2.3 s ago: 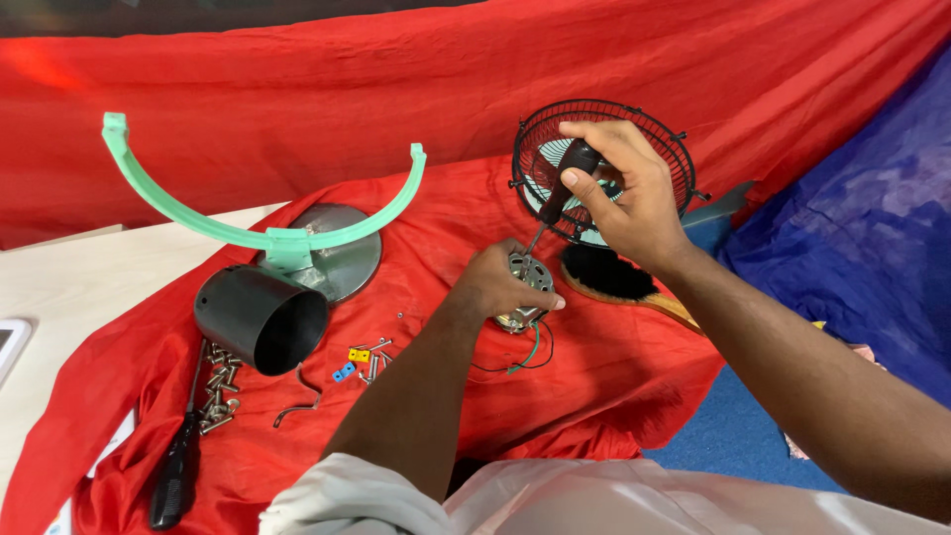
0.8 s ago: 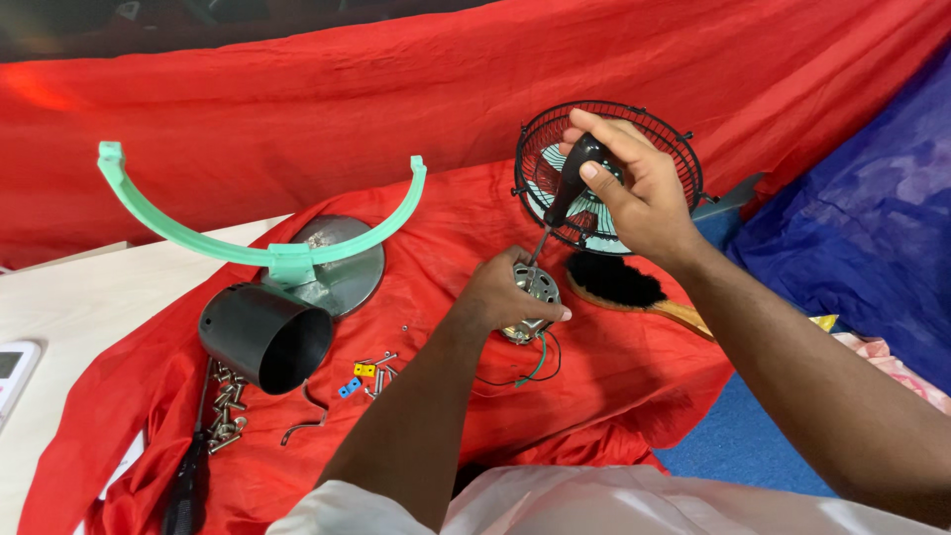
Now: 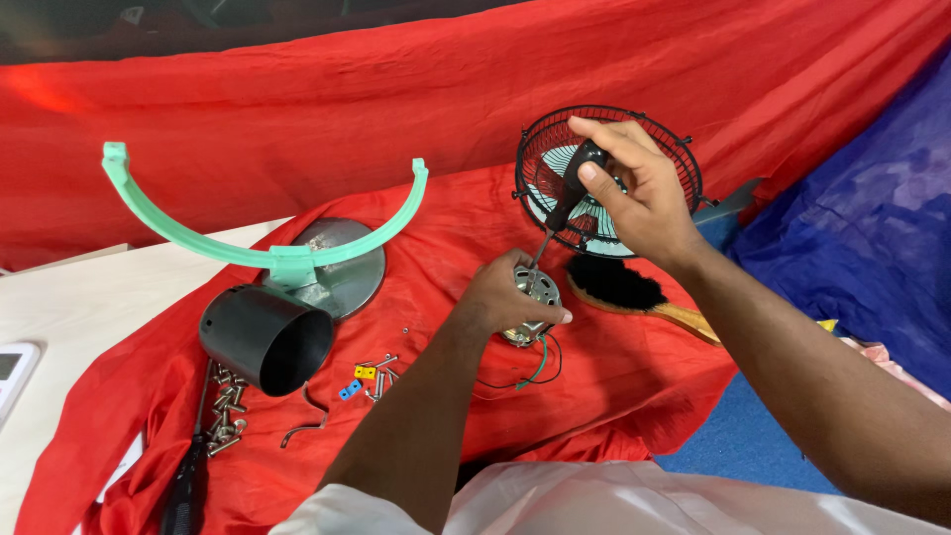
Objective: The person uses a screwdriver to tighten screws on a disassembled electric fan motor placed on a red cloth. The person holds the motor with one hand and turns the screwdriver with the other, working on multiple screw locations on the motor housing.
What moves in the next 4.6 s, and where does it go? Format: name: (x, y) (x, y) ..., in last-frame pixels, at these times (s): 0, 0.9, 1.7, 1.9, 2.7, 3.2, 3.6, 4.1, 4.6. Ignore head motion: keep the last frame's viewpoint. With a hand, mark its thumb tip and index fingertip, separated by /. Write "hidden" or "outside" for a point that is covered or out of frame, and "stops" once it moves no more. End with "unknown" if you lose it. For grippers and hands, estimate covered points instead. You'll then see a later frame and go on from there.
right hand: (586, 174)/(578, 129) (573, 180)/(570, 134) (595, 186)/(585, 133) (586, 185)/(588, 141) (579, 181)/(569, 128) (584, 176)/(572, 120) (572, 166)/(558, 119) (582, 165)/(571, 123) (578, 155)/(569, 112)

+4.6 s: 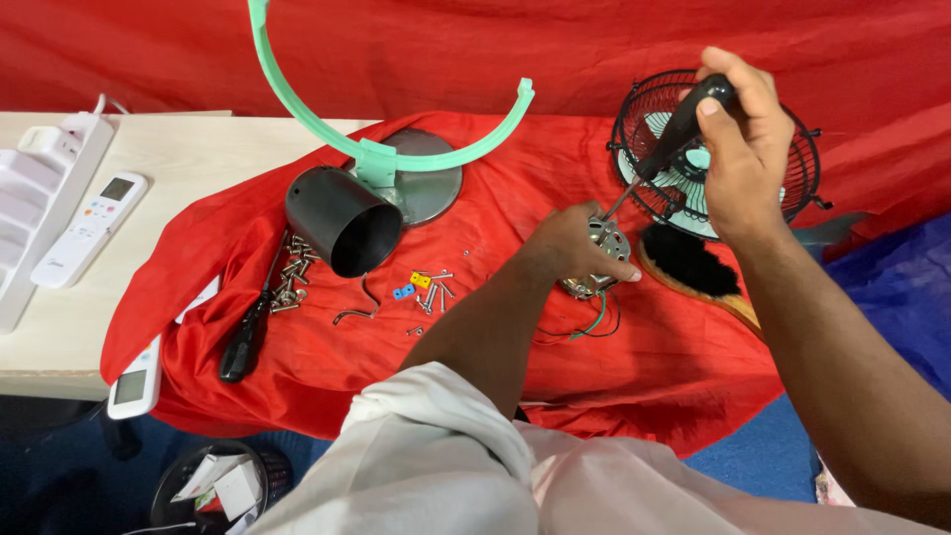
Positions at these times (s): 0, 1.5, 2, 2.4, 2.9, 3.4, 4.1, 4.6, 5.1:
right hand: (701, 108)/(708, 58) (706, 90)/(712, 65) (676, 105)/(693, 64) (671, 101)/(685, 44) (698, 100)/(711, 44) (684, 106)/(698, 54) (702, 82)/(693, 61) (719, 86)/(708, 65) (694, 92)/(699, 47)

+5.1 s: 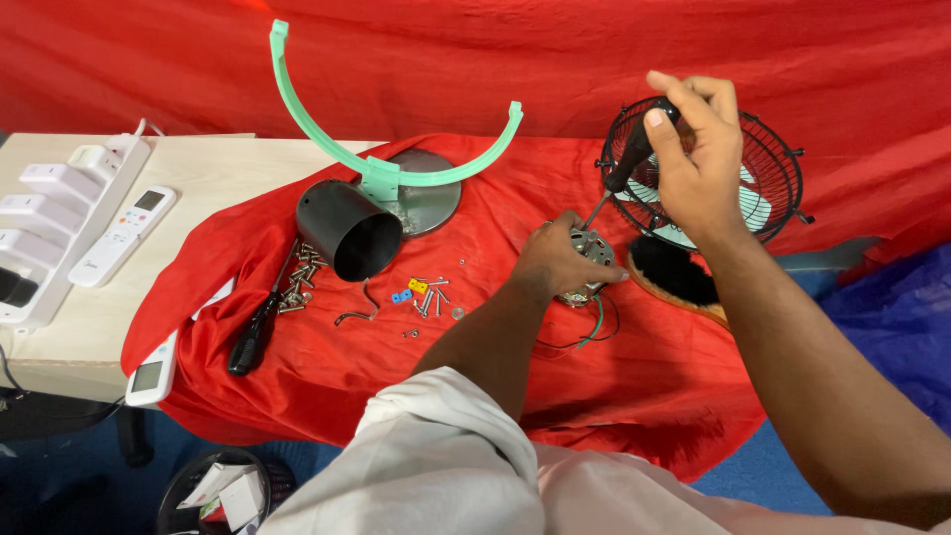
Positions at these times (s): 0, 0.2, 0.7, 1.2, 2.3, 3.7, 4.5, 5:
black-handled screwdriver: (626, 163) (618, 165) (613, 167) (623, 166) (621, 171) (629, 182) (606, 168) (598, 177)
right hand: (650, 115)/(652, 75) (646, 129)/(641, 88) (643, 119)/(632, 93) (646, 121)/(645, 75) (639, 127)/(644, 95) (658, 130)/(660, 105) (641, 129)/(627, 89) (614, 142)/(606, 106)

